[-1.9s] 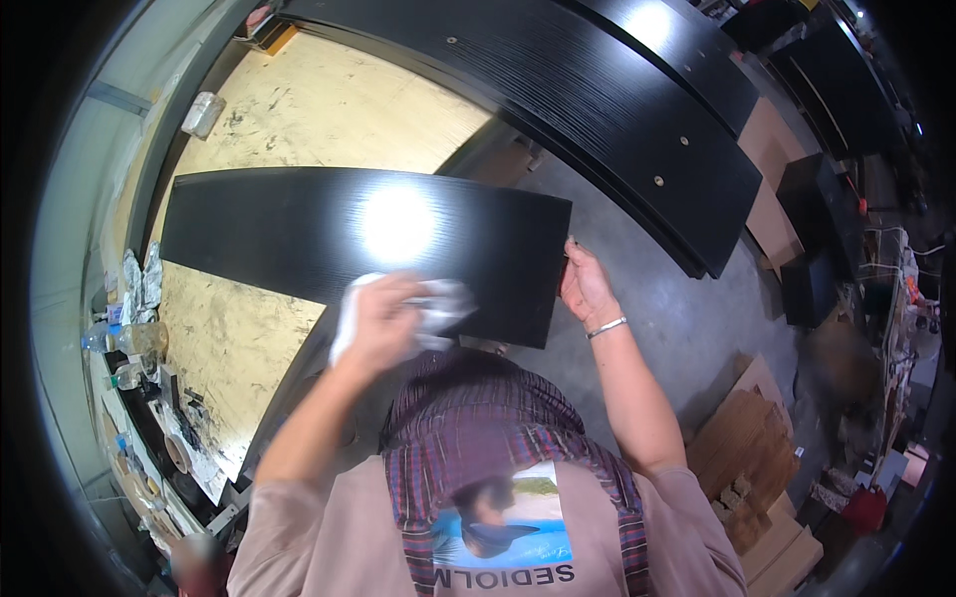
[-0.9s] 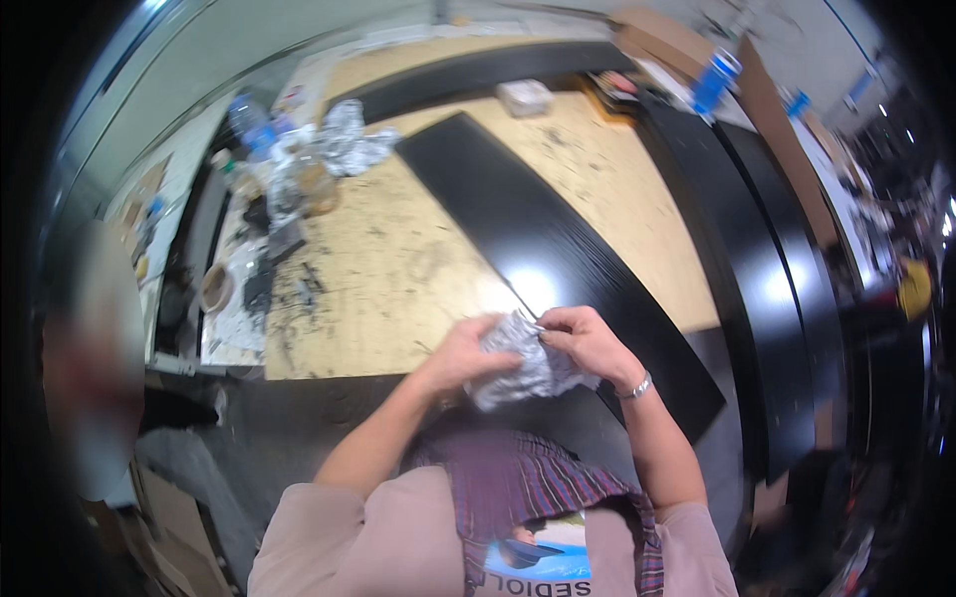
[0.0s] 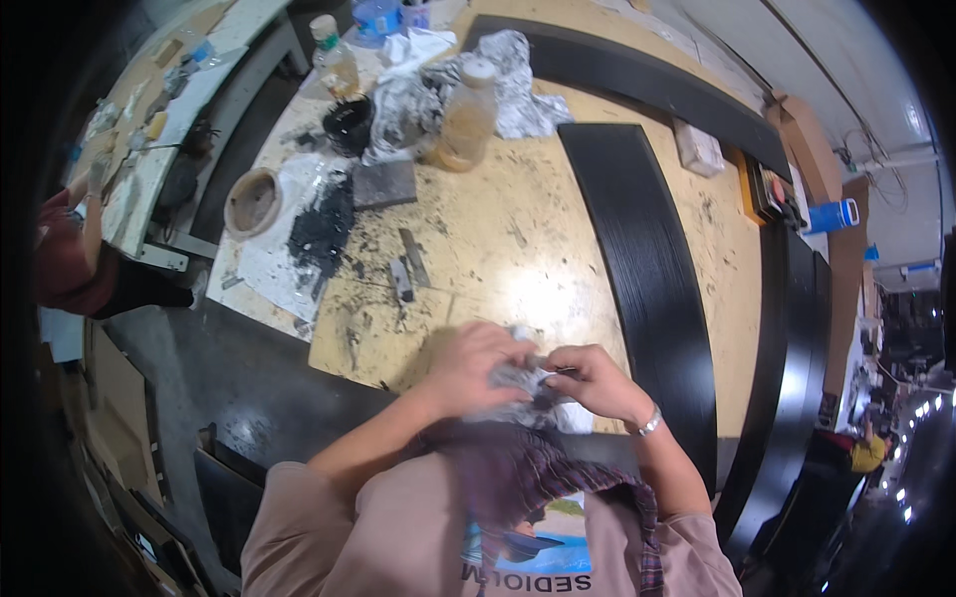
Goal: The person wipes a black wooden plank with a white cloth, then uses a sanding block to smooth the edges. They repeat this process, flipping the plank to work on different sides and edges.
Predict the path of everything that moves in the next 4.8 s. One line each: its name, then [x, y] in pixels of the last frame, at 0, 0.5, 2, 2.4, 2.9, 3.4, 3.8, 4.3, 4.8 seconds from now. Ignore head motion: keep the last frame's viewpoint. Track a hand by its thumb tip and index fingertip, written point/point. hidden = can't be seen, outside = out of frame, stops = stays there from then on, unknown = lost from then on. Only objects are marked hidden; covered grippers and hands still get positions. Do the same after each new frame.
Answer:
black wooden plank: [657, 284] [657, 284] [657, 284] [657, 284] [657, 284] [657, 284] [634, 368] [655, 411] [642, 392]
white wiping cloth: [530, 391] [527, 337] [536, 349] [529, 346] [479, 349] [565, 353] [686, 453] [648, 492] [667, 456]
clear bottle of amber liquid: [466, 119] [488, 131] [612, 305] [596, 291] [498, 125] [472, 131] stops
left hand: [524, 386]/[525, 353] [522, 326]/[527, 298] [533, 295]/[548, 277] [516, 299]/[528, 273] [440, 321]/[450, 287] [549, 326]/[564, 302] [691, 482]/[710, 476] [627, 532]/[643, 538] [661, 474]/[679, 472]
right hand: [551, 382]/[549, 376] [497, 157]/[525, 109] [646, 325]/[643, 288] [609, 329]/[620, 278] [473, 162]/[509, 108] [652, 331]/[671, 316] [668, 523]/[662, 515] [656, 516]/[657, 510] [648, 506]/[646, 497]

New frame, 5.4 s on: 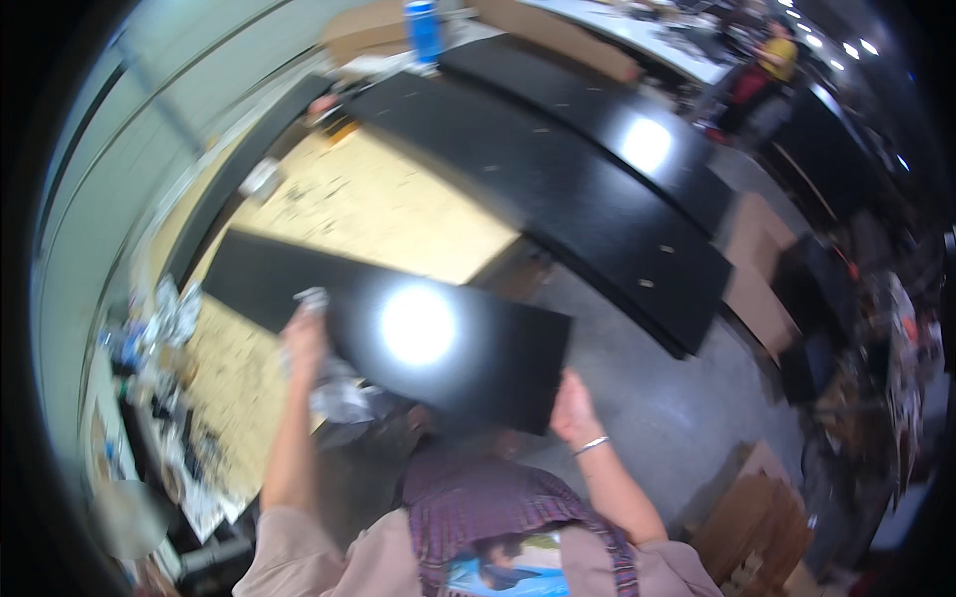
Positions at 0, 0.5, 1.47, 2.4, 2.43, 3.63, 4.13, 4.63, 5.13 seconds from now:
black wooden plank: [396, 325] [367, 318] [373, 323] [395, 289] [393, 290] [401, 280] [443, 287] [403, 284] [399, 289]
white wiping cloth: [326, 366] [279, 323] [266, 282] [228, 303] [230, 282] [515, 444] [463, 380] [517, 350] [271, 279]
left hand: [317, 311]/[326, 312] [290, 292]/[277, 274] [292, 271]/[290, 245] [222, 263]/[234, 258] [244, 267]/[253, 258] [514, 427]/[540, 417] [471, 420]/[507, 414] [545, 397]/[575, 371] [286, 273]/[283, 266]
right hand: [564, 367]/[536, 365] [586, 359]/[568, 356] [624, 367]/[610, 374] [732, 338]/[723, 335] [729, 333]/[721, 330] [701, 292]/[689, 293] [697, 308]/[676, 331] [689, 296]/[674, 296] [719, 335]/[700, 336]

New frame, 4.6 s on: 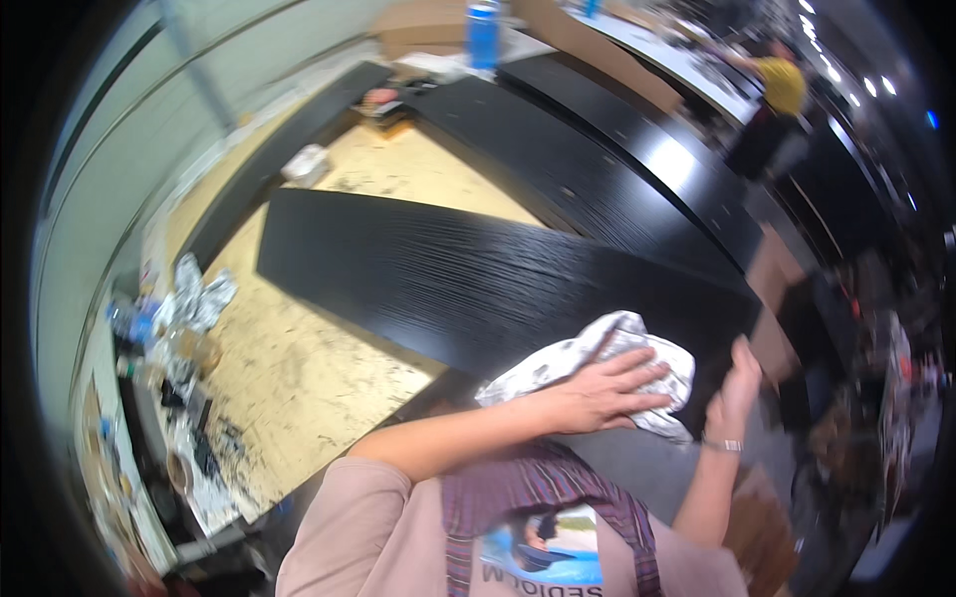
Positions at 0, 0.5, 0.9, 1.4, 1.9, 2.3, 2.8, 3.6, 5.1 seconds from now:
black wooden plank: [493, 296] [471, 299] [459, 304] [477, 304] [525, 306] [548, 302] [541, 288] [531, 326] [472, 309]
white wiping cloth: [605, 370] [323, 266] [272, 243] [316, 260] [515, 282] [435, 335] [440, 385] [459, 407] [314, 316]
left hand: [624, 414]/[657, 392] [342, 263]/[338, 255] [294, 223]/[285, 213] [321, 268]/[317, 251] [555, 326]/[569, 283] [455, 394]/[478, 374] [419, 348]/[430, 338] [427, 364]/[434, 369] [341, 328]/[334, 308]
right hand: [741, 336]/[728, 334] [758, 370]/[740, 370] [754, 389]/[736, 392] [751, 383]/[737, 385] [736, 336]/[721, 336] [732, 324]/[714, 319] [740, 309]/[720, 309] [715, 356]/[706, 357] [732, 397]/[715, 399]

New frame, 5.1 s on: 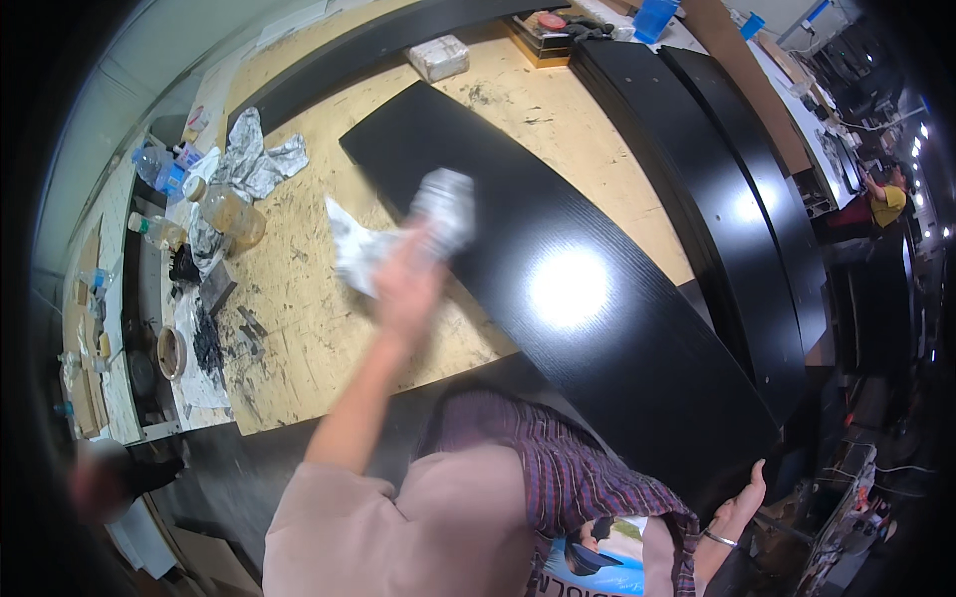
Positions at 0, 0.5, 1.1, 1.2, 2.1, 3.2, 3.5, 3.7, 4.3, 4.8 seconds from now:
black wooden plank: [560, 276] [541, 272] [550, 258] [564, 240] [609, 348] [612, 382] [612, 387] [612, 390] [644, 406] [645, 407]
white wiping cloth: [406, 236] [441, 315] [449, 339] [434, 311] [457, 339] [547, 381] [498, 314] [499, 316] [625, 393] [584, 397]
left hand: [438, 261]/[434, 234] [445, 276]/[436, 275] [456, 303]/[460, 294] [429, 263]/[443, 260] [446, 275]/[467, 274] [535, 408]/[562, 397] [504, 373]/[503, 319] [504, 375]/[507, 321] [648, 411]/[661, 372] [592, 407]/[625, 403]
right hand: [761, 457]/[745, 451] [768, 464]/[752, 462] [791, 465]/[779, 458] [812, 468]/[802, 459] [795, 485]/[793, 460] [738, 469]/[739, 460] [735, 468]/[735, 459] [734, 468]/[736, 462] [734, 465]/[734, 455] [733, 462]/[735, 447]

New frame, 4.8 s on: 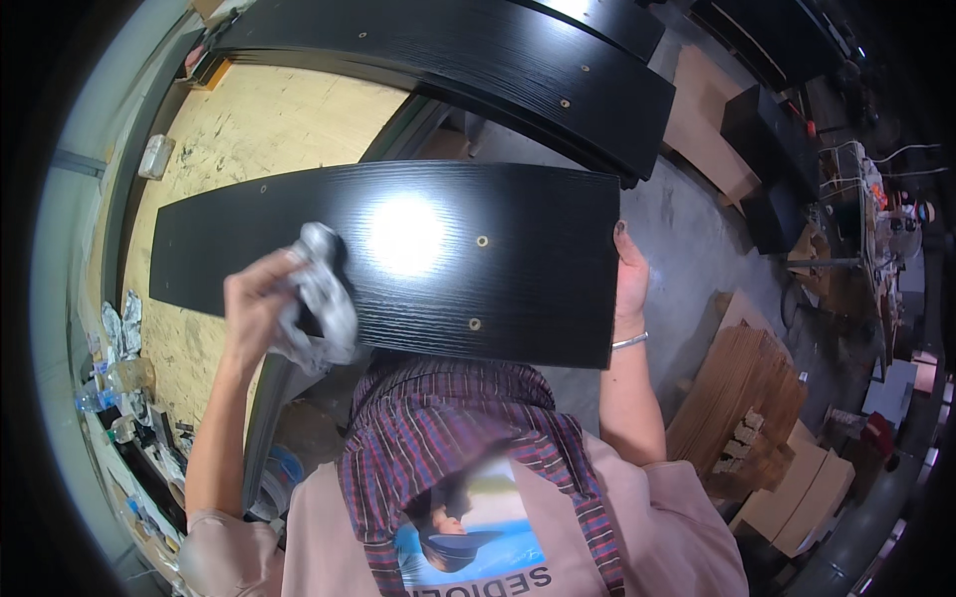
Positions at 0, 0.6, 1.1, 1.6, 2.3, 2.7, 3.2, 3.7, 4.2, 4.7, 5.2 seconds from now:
black wooden plank: [388, 257] [379, 266] [384, 281] [344, 263] [269, 238] [229, 275] [302, 280] [311, 285] [313, 288] [291, 267] [291, 267]
white wiping cloth: [318, 298] [410, 219] [511, 218] [249, 321] [219, 377] stops
small gray sanding block: hidden hidden hidden hidden [188, 447] [194, 352] [509, 256] [511, 234] [510, 228] [430, 245] [213, 386]
left hand: [314, 304]/[335, 276] [473, 198]/[500, 150] [594, 144]/[553, 156] [210, 342]/[212, 342] [196, 443]/[200, 449] [209, 381]/[207, 370] [365, 291]/[360, 261] [364, 291]/[363, 263] [364, 291]/[364, 263] [370, 301]/[356, 260] [228, 379]/[209, 373]
right hand: [616, 227]/[598, 208] [584, 267]/[586, 222] [591, 312]/[601, 231] [578, 265]/[578, 225] [531, 252]/[523, 236] [395, 273]/[392, 256] [511, 250]/[517, 239] [512, 240]/[512, 223] [513, 234]/[512, 218] [457, 240]/[452, 218] [474, 231]/[473, 214]

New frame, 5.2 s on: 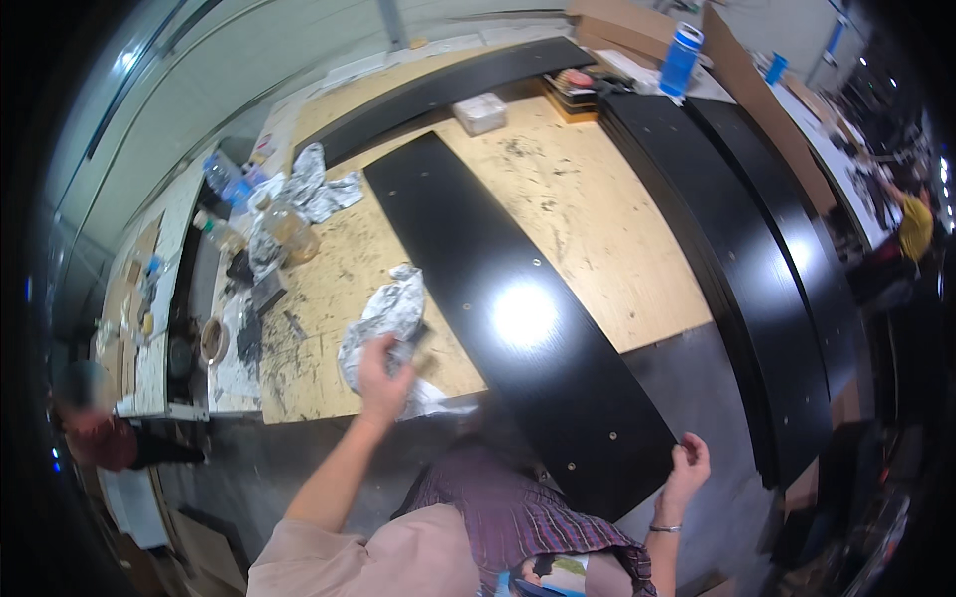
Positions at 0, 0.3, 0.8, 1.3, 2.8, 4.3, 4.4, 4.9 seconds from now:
black wooden plank: [515, 321] [515, 321] [505, 303] [528, 313] [514, 290] [597, 366] [600, 372] [553, 350]
white wiping cloth: [385, 331] [385, 331] [393, 329] [417, 217] [553, 265] [690, 392] [624, 318] [418, 184]
small gray sanding block: [393, 358] [292, 330] [296, 325] [296, 325] [296, 325] hidden hidden hidden
left hand: [407, 364]/[395, 341] [300, 341]/[285, 328] [391, 318]/[397, 296] [413, 200]/[424, 186] [563, 286]/[569, 251] [696, 431]/[729, 402] [617, 340]/[639, 306] [392, 150]/[401, 140]
right hand: [677, 447]/[684, 435] [692, 429]/[692, 430] [700, 471]/[686, 474] [770, 479]/[764, 481] [790, 480]/[781, 484] [768, 508]/[739, 516] [768, 517]/[736, 526] [762, 565]/[762, 532]

